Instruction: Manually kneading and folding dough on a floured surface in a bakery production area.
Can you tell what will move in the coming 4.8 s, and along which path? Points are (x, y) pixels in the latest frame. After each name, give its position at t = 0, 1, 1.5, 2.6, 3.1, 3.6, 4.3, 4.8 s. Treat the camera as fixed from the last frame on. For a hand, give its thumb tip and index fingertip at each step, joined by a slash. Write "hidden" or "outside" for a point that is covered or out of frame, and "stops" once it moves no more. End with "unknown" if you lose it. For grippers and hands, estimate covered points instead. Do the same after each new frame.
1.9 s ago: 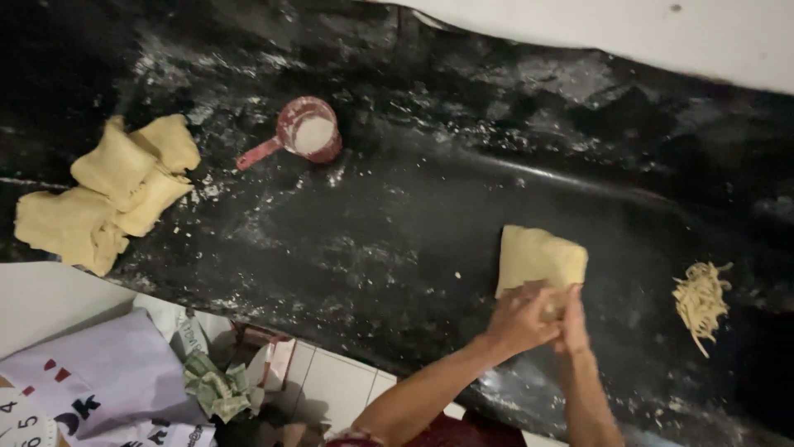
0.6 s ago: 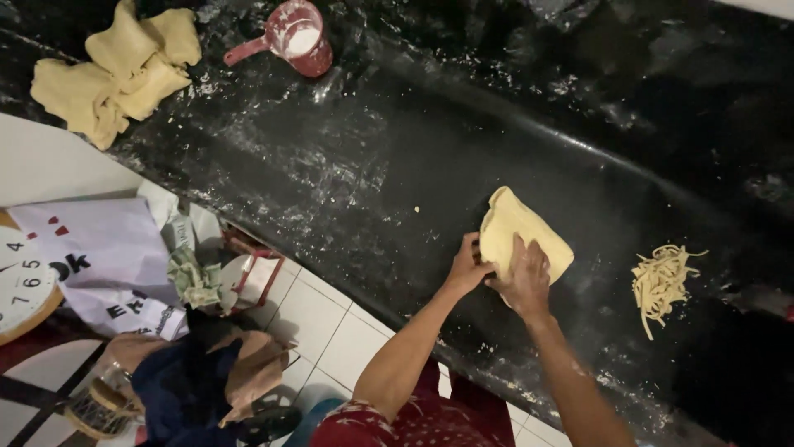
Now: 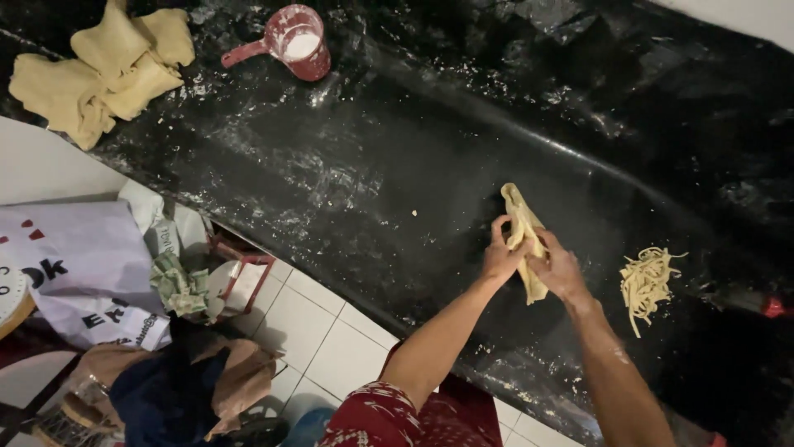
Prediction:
yellow dough sheet: (525, 241) (510, 277) (521, 273) (517, 271) (518, 268) (518, 265) (525, 260) (527, 264)
left hand: (535, 242)/(509, 216) (459, 247)/(451, 229) (542, 231)/(541, 211) (534, 224)/(525, 228) (506, 198)/(494, 197) (510, 196)/(499, 196) (473, 181)/(477, 176) (508, 192)/(499, 186)
right hand: (527, 257)/(534, 228) (562, 306)/(569, 298) (573, 286)/(582, 292) (539, 232)/(541, 240) (545, 229)/(545, 236) (562, 231)/(564, 236) stops

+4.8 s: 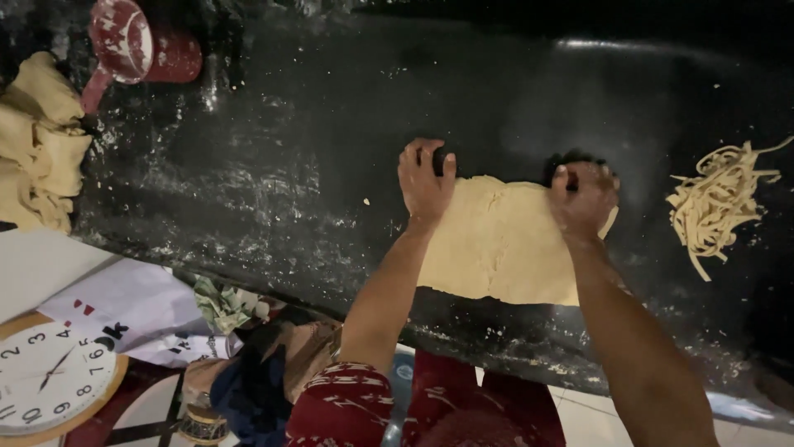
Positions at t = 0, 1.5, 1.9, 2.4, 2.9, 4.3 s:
left hand: (453, 153)/(441, 147) (444, 190)/(432, 172) (440, 184)/(428, 169) (462, 205)/(451, 183) (471, 201)/(451, 182) (505, 226)/(491, 202)
right hand: (559, 166)/(566, 173) (507, 184)/(504, 172) (474, 195)/(479, 181) (489, 188)/(484, 177) (528, 219)/(527, 207) (550, 242)/(566, 227)

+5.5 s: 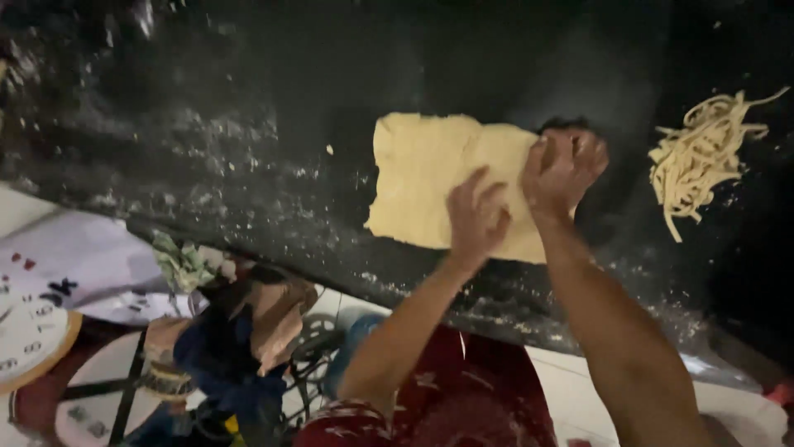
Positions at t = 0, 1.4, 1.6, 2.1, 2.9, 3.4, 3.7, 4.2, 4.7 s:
yellow dough sheet: (471, 187) (477, 207) stops
small red locking knob: hidden outside outside (730, 376) outside outside outside stops
left hand: (508, 205)/(506, 183) (450, 143)/(455, 121) (742, 206)/(770, 167) outside outside outside outside outside outside
right hand: (540, 138)/(547, 142) (690, 407)/(713, 386) (776, 437)/(791, 425) (756, 399)/(738, 352) (792, 387)/(773, 378) (777, 395)/(788, 384) (784, 403)/(793, 382) (779, 394)/outside (773, 390)/(786, 385)

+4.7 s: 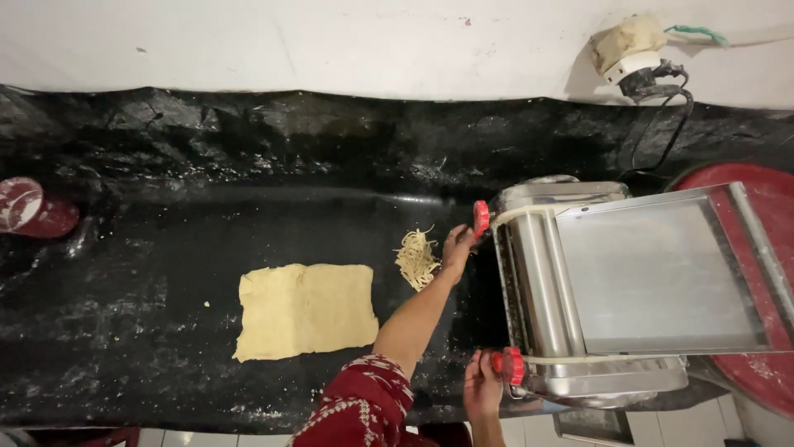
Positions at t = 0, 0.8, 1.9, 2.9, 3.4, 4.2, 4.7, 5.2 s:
left hand: (470, 230)/(467, 224) (472, 230)/(474, 229) (471, 222)/(479, 237) (495, 355)/(507, 350) (497, 268)/(530, 280) (482, 265)/(509, 271) (496, 262)/(522, 274) (492, 262)/(512, 271)
right hand: (483, 355)/(490, 351) (482, 355)/(490, 350) (469, 355)/(490, 352) (454, 374)/(489, 355) (574, 353)/(566, 339) (575, 337)/(570, 329) stops

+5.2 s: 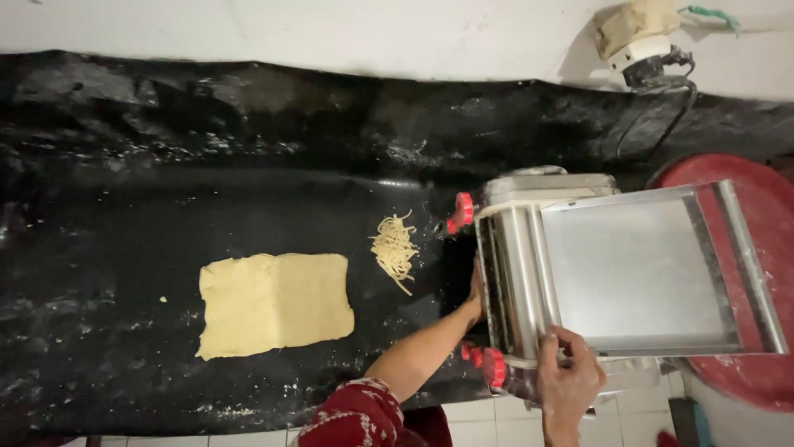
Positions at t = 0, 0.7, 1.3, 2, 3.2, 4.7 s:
metal noodle cutter attachment with red ends: (488, 288) (484, 287) (478, 289) (482, 290) (472, 288) (519, 187)
left hand: (470, 253)/(489, 260) (472, 259)/(487, 268) (457, 249)/(469, 253) (458, 248)/(477, 247) (464, 265)/(474, 264) (510, 203)/(511, 195)

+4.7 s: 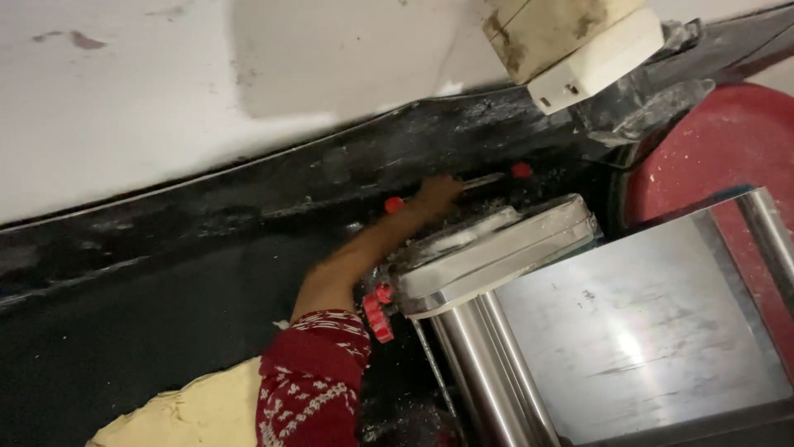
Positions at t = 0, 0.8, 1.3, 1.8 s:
pile of cut noodles: (329, 322) (329, 322) (339, 331) (295, 331)
metal noodle cutter attachment with red ends: (462, 189) (474, 210) hidden hidden
left hand: (457, 207)/(456, 195) (398, 212)/(401, 198) (355, 358)/(356, 303) (364, 304)/(391, 295)

